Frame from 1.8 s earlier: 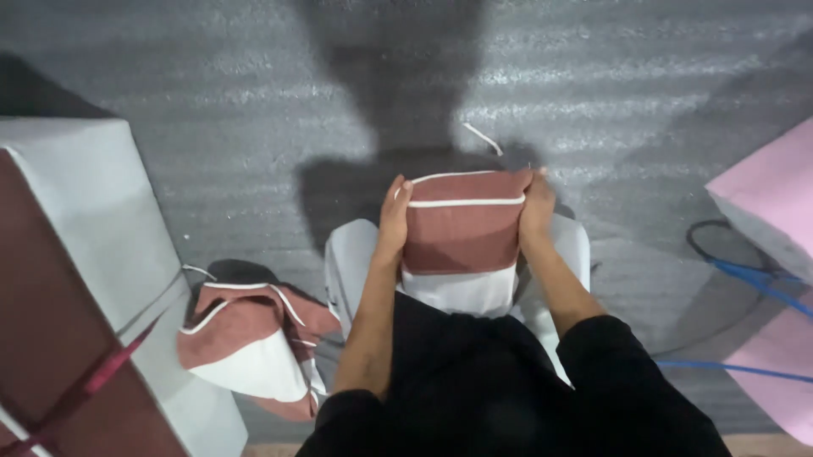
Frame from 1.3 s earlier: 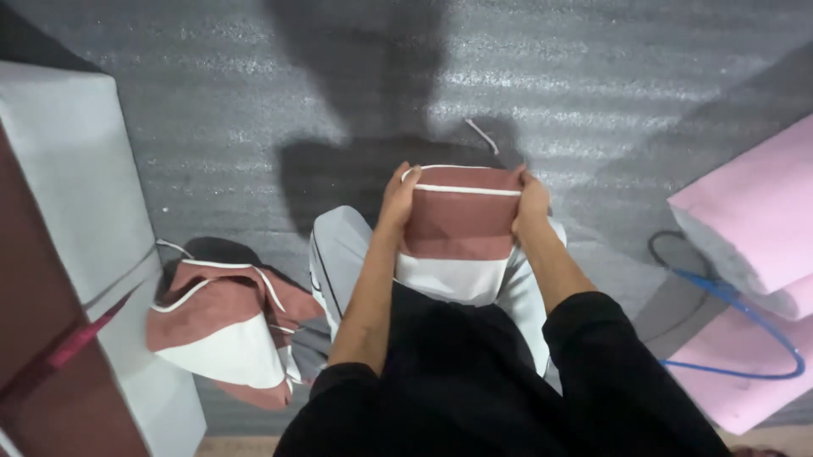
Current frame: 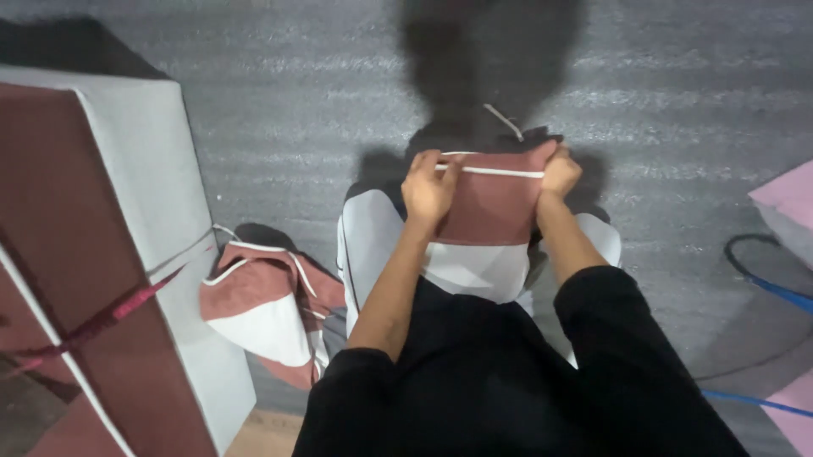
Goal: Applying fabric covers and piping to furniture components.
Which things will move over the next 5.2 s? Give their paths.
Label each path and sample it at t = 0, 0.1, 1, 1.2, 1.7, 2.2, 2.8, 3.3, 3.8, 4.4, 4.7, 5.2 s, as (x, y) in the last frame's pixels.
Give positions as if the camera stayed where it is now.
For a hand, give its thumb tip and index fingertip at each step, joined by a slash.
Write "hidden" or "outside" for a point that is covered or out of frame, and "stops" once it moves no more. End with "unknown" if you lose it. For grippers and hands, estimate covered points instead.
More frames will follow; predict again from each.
red and white fabric-covered armrest: (485, 226) (489, 225) (470, 232) (462, 232) (486, 276) (427, 302) (489, 273) (472, 244) (471, 231) (475, 222) (466, 226) (475, 223)
left hand: (463, 159)/(446, 158) (467, 157)/(452, 158) (418, 192)/(439, 184) (409, 186)/(443, 184) (435, 212)/(454, 191) (441, 288)/(402, 253) (470, 228)/(431, 198) (436, 144)/(433, 160) (434, 159)/(439, 163) (414, 142)/(422, 151) (418, 151)/(427, 160) (416, 143)/(423, 150)
right hand: (566, 141)/(555, 161) (568, 141)/(551, 158) (500, 239)/(526, 232) (495, 246)/(520, 239) (540, 232)/(552, 215) (561, 205)/(541, 187) (537, 239)/(561, 216) (508, 236)/(539, 225) (506, 165)/(493, 165) (410, 174)/(413, 165) (456, 186)/(458, 164) (415, 163)/(419, 148)

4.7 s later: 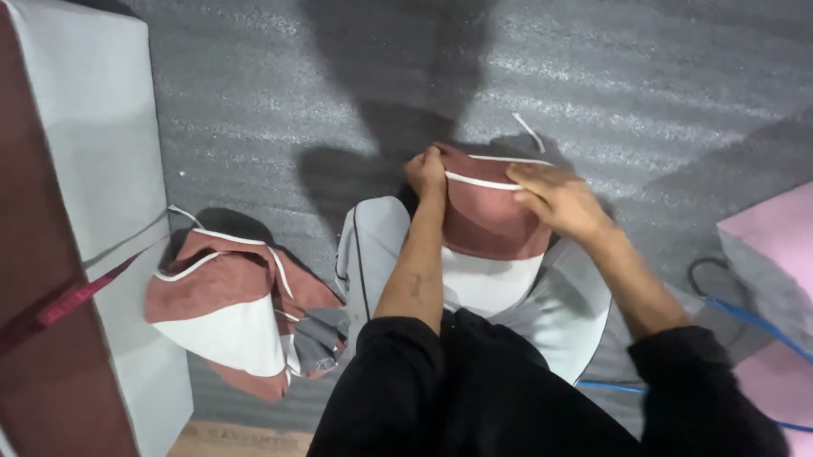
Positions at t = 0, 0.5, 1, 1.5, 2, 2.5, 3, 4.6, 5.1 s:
red and white fabric-covered armrest: (493, 235) (501, 232) (492, 232) (500, 225) (498, 219) (488, 233) (494, 262) (489, 289) (483, 286)
left hand: (433, 148)/(440, 158) (430, 138)/(434, 146) (432, 147)/(438, 154) (440, 144)/(444, 153) (426, 146)/(432, 152) (428, 136)/(431, 146) (442, 109)/(443, 117) (343, 379)/(336, 374) (375, 438)/(357, 424)
right hand: (514, 195)/(514, 171) (474, 166)/(482, 150) (521, 165)/(516, 161) (439, 256)/(453, 204) (447, 236)/(452, 205) (507, 210)/(554, 176) (514, 207)/(561, 175) (527, 317)/(514, 290) unknown

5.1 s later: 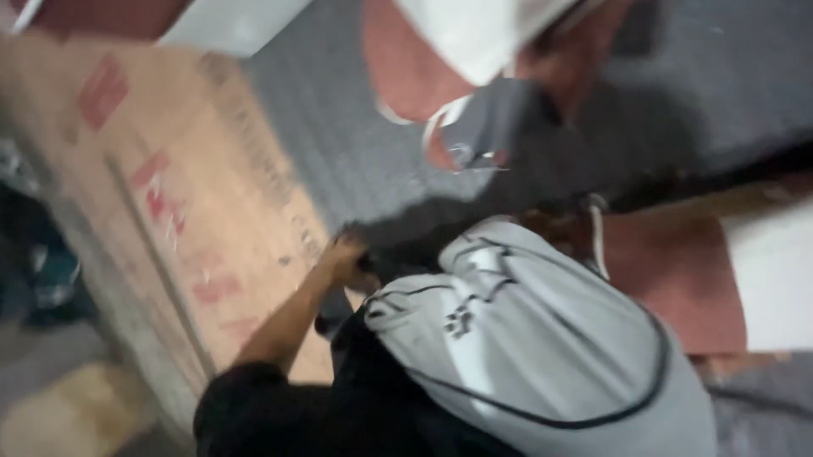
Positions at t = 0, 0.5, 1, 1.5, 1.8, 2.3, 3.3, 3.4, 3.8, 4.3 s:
red and white fabric-covered armrest: (757, 276) (758, 267) outside outside outside outside outside outside outside outside
black sandal: (361, 267) (314, 99) (374, 176) (374, 176) hidden hidden hidden hidden hidden hidden
left hand: (372, 282)/(367, 252) (317, 172)/(299, 148) (539, 176)/(534, 166) outside outside (634, 408)/(710, 356) outside outside outside outside

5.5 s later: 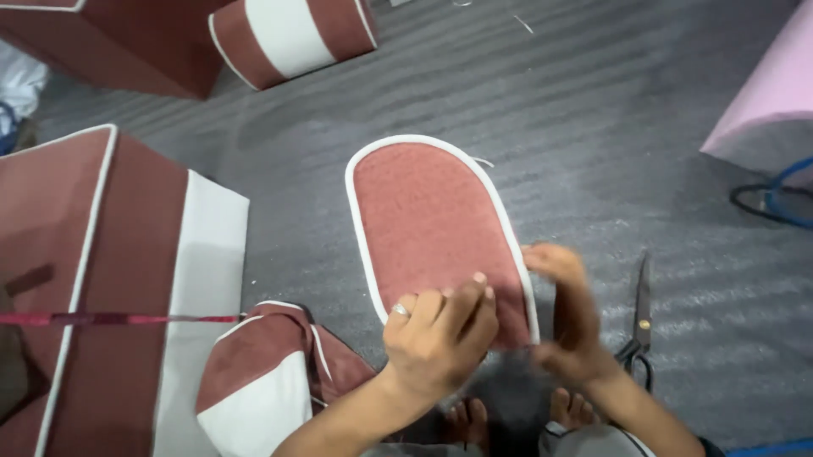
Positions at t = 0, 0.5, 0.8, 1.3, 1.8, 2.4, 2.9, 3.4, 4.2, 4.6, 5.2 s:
red and white fabric-covered armrest: (438, 241) (436, 225) (433, 218) (432, 217) (432, 211) (428, 210) (428, 210) (425, 214) (430, 212) (426, 208) (431, 216)
left hand: (477, 297)/(482, 293) (531, 316)/(548, 286) (523, 301)/(528, 281) (528, 290)/(528, 279) (525, 289)/(527, 272) (525, 289)/(520, 276) (517, 296)/(522, 267) (511, 300)/(521, 270) (523, 273)/(517, 262) (523, 288)/(535, 261) (518, 304)/(545, 282)
right hand: (526, 330)/(527, 270) (543, 311)/(552, 274) (546, 297)/(546, 285) (544, 298)/(550, 282) (539, 290)/(545, 274) (535, 286)/(531, 278) (531, 291)/(530, 281) (531, 298)/(534, 284) (529, 289)/(537, 276) (548, 295)/(549, 301) (549, 303)/(544, 309)

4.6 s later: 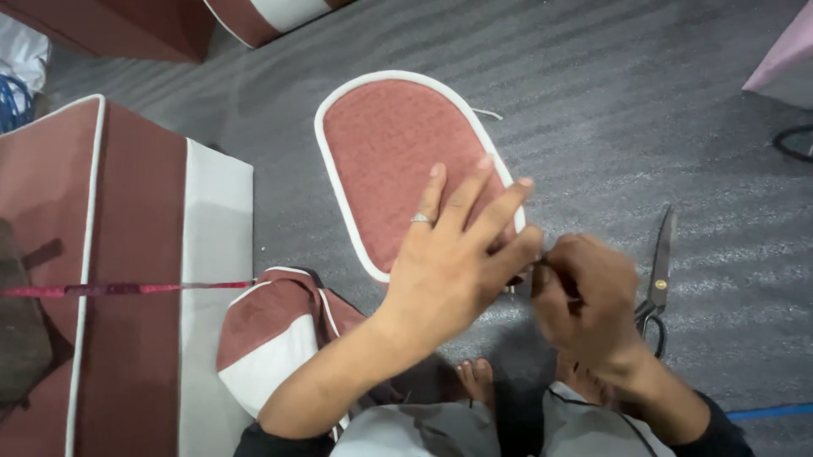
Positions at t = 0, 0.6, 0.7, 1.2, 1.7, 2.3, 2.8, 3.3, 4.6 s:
red and white fabric-covered armrest: (417, 178) (420, 187) (423, 187) (424, 183) (412, 192) (398, 205) (392, 196) (401, 194) (402, 188)
left hand: (520, 263)/(533, 233) (513, 281)/(542, 257) (514, 274)/(531, 249) (528, 283)/(549, 255) (518, 271)/(524, 238) (490, 302)/(475, 293) (474, 289)/(452, 292) (469, 298)/(441, 302) (522, 187)/(525, 172)
right hand: (550, 269)/(551, 275) (549, 278)/(544, 284) (546, 278)/(544, 284) (556, 282)/(554, 283) (542, 293)/(551, 283) (462, 283)/(465, 263) (468, 260)/(471, 230) (463, 245)/(469, 228) (571, 172)/(546, 181)

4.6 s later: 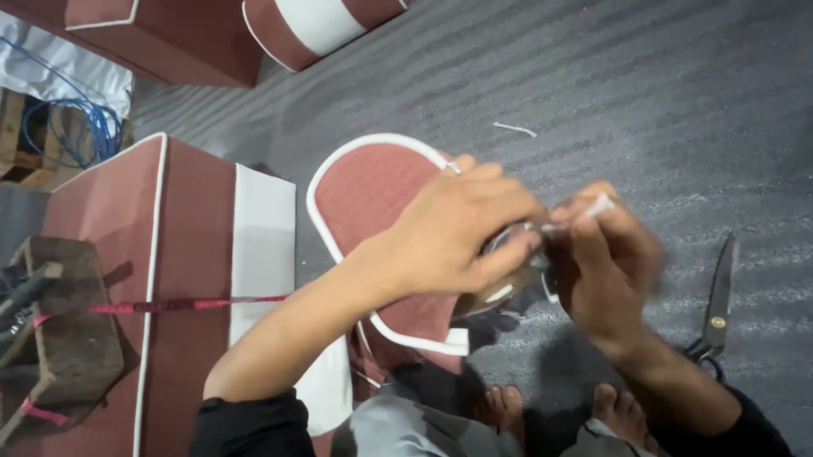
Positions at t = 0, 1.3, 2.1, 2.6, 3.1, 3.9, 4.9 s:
red and white fabric-covered armrest: (406, 241) (371, 356) (362, 372) (330, 369) (198, 400) (349, 375) (354, 384)
large black tailor's scissors: (716, 322) (716, 322) (716, 322) (716, 322) (716, 322) (691, 303) (487, 283)
left hand: (529, 245)/(534, 227) (430, 274)/(446, 265) (388, 300)/(400, 278) (310, 336)/(327, 308) outside (379, 292)/(393, 272) (388, 315)/(402, 306)
right hand: (584, 229)/(558, 236) (492, 235)/(467, 252) (504, 241)/(486, 261) (486, 244)/(478, 218) (548, 282)/(552, 255) (692, 363)/(694, 364) (565, 343)/(551, 284)

